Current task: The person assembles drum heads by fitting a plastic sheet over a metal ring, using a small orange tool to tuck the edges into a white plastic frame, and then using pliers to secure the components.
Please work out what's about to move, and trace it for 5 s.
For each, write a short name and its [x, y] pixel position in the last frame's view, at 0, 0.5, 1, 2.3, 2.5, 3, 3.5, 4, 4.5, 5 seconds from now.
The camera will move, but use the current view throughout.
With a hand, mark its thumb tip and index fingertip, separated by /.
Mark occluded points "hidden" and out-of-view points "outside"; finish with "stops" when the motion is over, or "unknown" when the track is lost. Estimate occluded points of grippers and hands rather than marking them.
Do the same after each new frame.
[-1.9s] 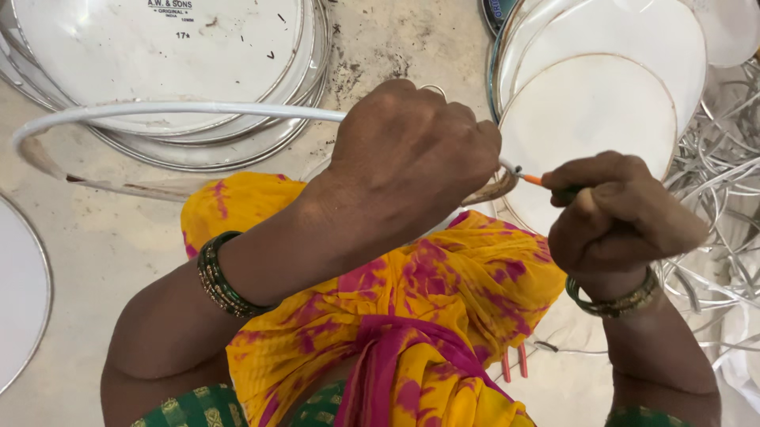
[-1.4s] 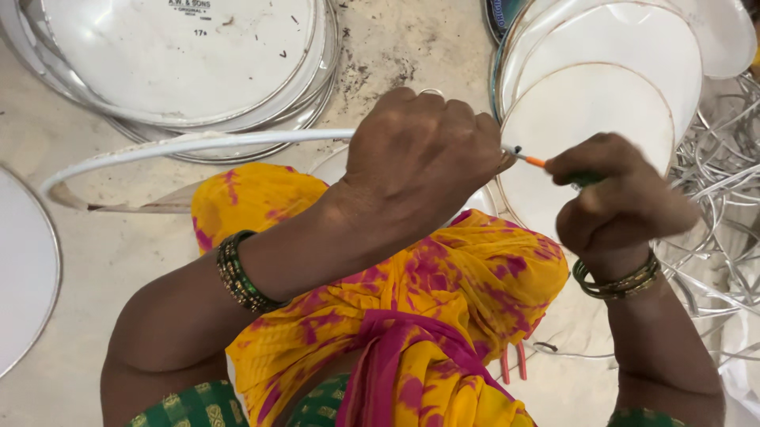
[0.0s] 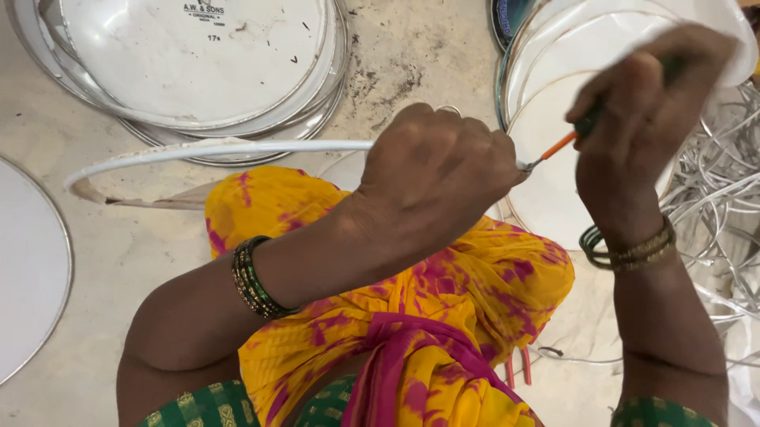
white drum head hoop with torn plastic: [294, 172] [298, 169] [293, 155] [294, 163] [300, 163] [298, 159] [305, 161] [309, 158] [309, 150] [308, 145]
green and orange screwdriver: [594, 121] [596, 170] [569, 165] [577, 123] [578, 126] [580, 132] [596, 129] [552, 115] [580, 127] [551, 111]
left hand: [482, 166]/[467, 172] [479, 137]/[468, 145] [488, 119]/[476, 125] [482, 114]/[468, 131] [481, 118]/[468, 134] [490, 118]/[473, 132] [494, 131]/[481, 147] [499, 163]/[488, 177] [492, 155]/[481, 160] [496, 145]/[483, 155]
right hand: [639, 68]/[634, 64] [630, 181]/[659, 160] [547, 170]/[592, 185] [580, 109]/[596, 135] [546, 135]/[562, 158] [590, 117]/[594, 128] [616, 97]/[635, 90] [535, 64]/[542, 68] [588, 87]/[592, 81] [540, 81]/[544, 76]

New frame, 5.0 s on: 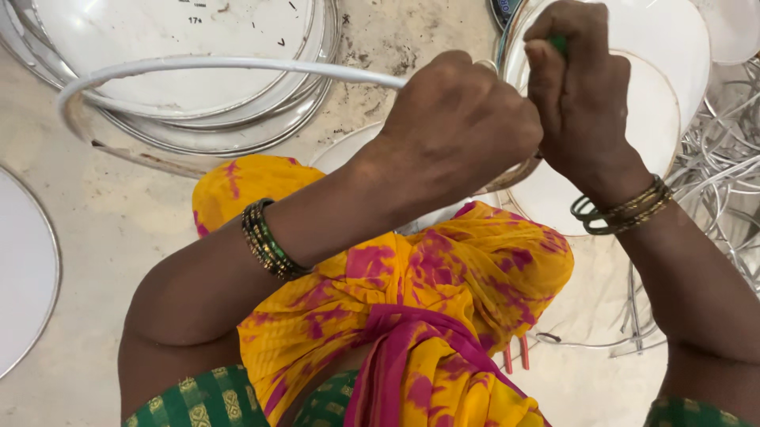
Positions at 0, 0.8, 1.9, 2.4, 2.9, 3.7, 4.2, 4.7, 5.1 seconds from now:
green and orange screwdriver: [552, 83] [595, 108] [525, 122] [552, 87] [571, 118] [607, 175] [557, 118] [529, 85] [637, 58]
left hand: [495, 121]/[481, 131] [510, 122]/[472, 119] [510, 159]/[473, 151] [508, 111]/[477, 103] [502, 125]/[449, 117] [485, 138]/[415, 137] [490, 106]/[431, 103] [473, 98]/[425, 110] [483, 105]/[416, 98]
right hand: [541, 50]/[545, 45] [627, 58]/[630, 38] [495, 63]/[486, 58] [548, 52]/[548, 40] [576, 132]/[550, 121] [668, 204]/[616, 210] [561, 139]/[551, 139] [550, 4]/[539, 15] [713, 51]/[687, 22]

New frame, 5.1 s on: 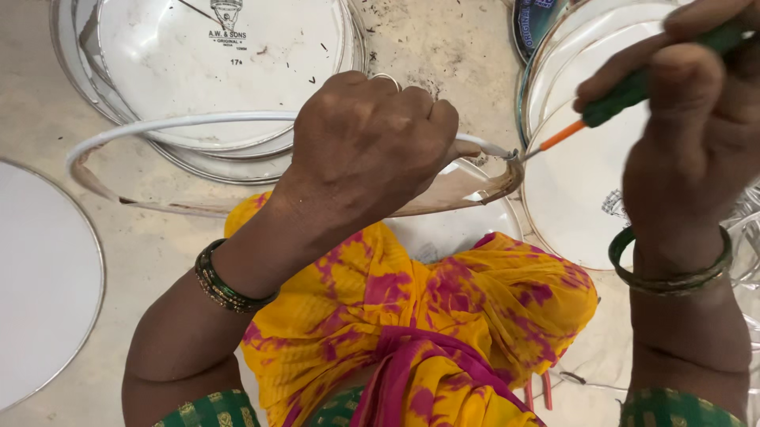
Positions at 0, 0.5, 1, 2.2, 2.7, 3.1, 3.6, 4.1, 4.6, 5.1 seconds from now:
white drum head hoop with torn plastic: [294, 164] [291, 167] [299, 166] [318, 153] [332, 147] [319, 145] [306, 145] [322, 159] [340, 153] [429, 132]
green and orange screwdriver: [617, 101] [573, 110] [554, 139] [584, 162] [540, 162] [584, 141] [575, 168] [561, 123] [730, 165] [603, 319]
left hand: [472, 146]/[409, 142] [484, 157]/[417, 144] [499, 148]/[452, 139] [517, 166]/[474, 149] [514, 175]/[479, 171] [514, 164]/[463, 146] [496, 109]/[455, 104] [523, 174]/[477, 154] [521, 181]/[466, 155] [503, 134]/[458, 101]
right hand: [687, 95]/[663, 67] [562, 79]/[602, 60] [545, 95]/[577, 97] [599, 118]/[615, 111] [502, 95]/[512, 103] [600, 85]/[593, 84] [592, 172]/[604, 142] [585, 49]/[542, 86] [749, 142]/[703, 153] [567, 294]/[551, 300]

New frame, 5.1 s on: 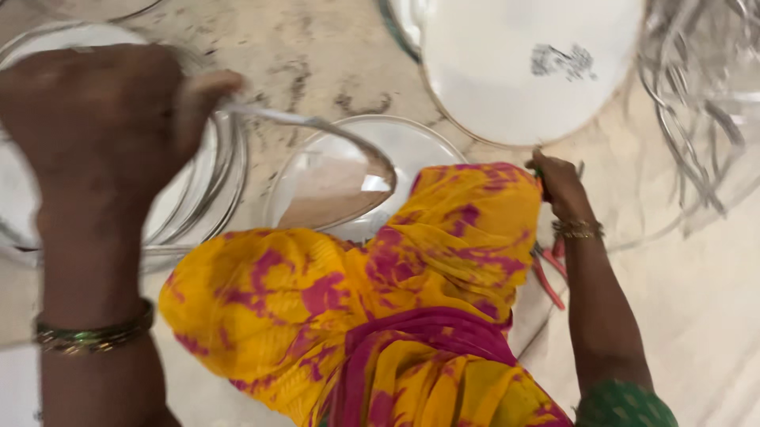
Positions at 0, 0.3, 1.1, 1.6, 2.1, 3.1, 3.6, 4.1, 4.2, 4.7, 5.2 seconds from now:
white drum head hoop with torn plastic: [154, 176] [190, 128] [235, 97] [233, 64] [231, 29] [237, 42] [223, 41] [223, 35] [225, 36] [247, 41] [287, 55]
green and orange screwdriver: [539, 180] [455, 126] stops
red-handled pliers: [546, 263] [546, 263] [511, 243] [504, 245] [511, 228] [427, 258] [351, 253] [322, 240] [336, 239] [369, 217] [362, 214]
left hand: [245, 110]/[165, 118] [233, 93]/[168, 95] [262, 15]/[243, 26] unknown
right hand: [536, 151]/[527, 165] [525, 150]/[521, 150] [492, 239]/[501, 236] [491, 252]/[503, 243] [501, 207]/[497, 217] [457, 253]/[413, 227] [418, 270]/[406, 265] [400, 242]/[390, 238] [404, 240]/[391, 233] [393, 225]/[367, 210] [378, 220]/[373, 221]

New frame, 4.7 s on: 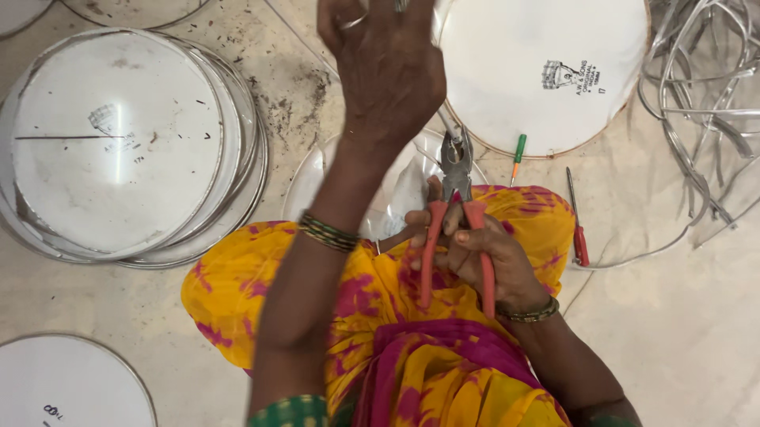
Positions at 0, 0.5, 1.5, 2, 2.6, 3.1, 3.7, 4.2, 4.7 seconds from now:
white drum head hoop with torn plastic: [368, 65] [396, 78] [386, 79] [407, 91] [419, 85] [412, 70] [328, 44] [271, 44] [226, 91]
red-handled pliers: [457, 213] [443, 210] [448, 217] [461, 219] [461, 215] [470, 219] [461, 173] [526, 157] [532, 184]
left hand: [416, 33]/outside [384, 5]/outside outside [417, 9]/[420, 31] outside/[397, 16] outside outside outside outside
right hand: [461, 236]/[438, 220] [448, 229]/[442, 230] [450, 233]/[445, 231] [464, 229]/[436, 209] [461, 225]/[447, 209] [476, 235]/[438, 204] [437, 186]/[438, 152] [523, 150]/[508, 119] [519, 193]/[527, 169]

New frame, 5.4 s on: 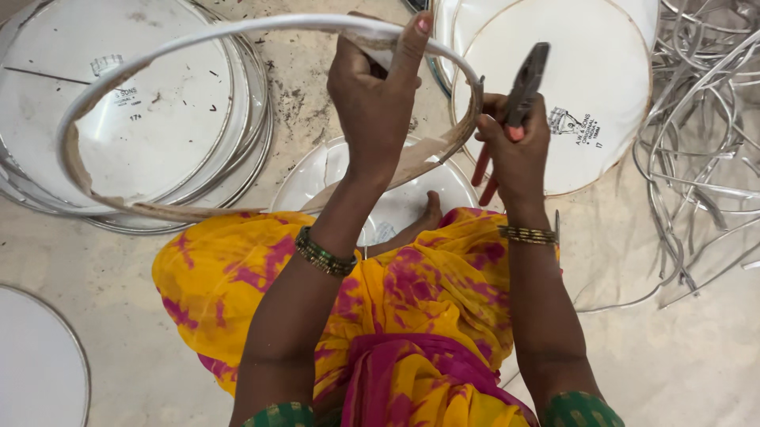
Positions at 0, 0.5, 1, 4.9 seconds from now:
white drum head hoop with torn plastic: [271, 119] [262, 189] [225, 139] hidden
green and orange screwdriver: [509, 198] [509, 198] [509, 198] [566, 103]
red-handled pliers: [513, 119] [490, 135] [551, 135] hidden
left hand: [425, 27]/[406, 42] [391, 210]/[373, 185] [220, 61]/[210, 46] unknown
right hand: [481, 118]/[499, 102] [461, 130]/[477, 117] [525, 134]/[532, 121] [548, 132]/[582, 92]

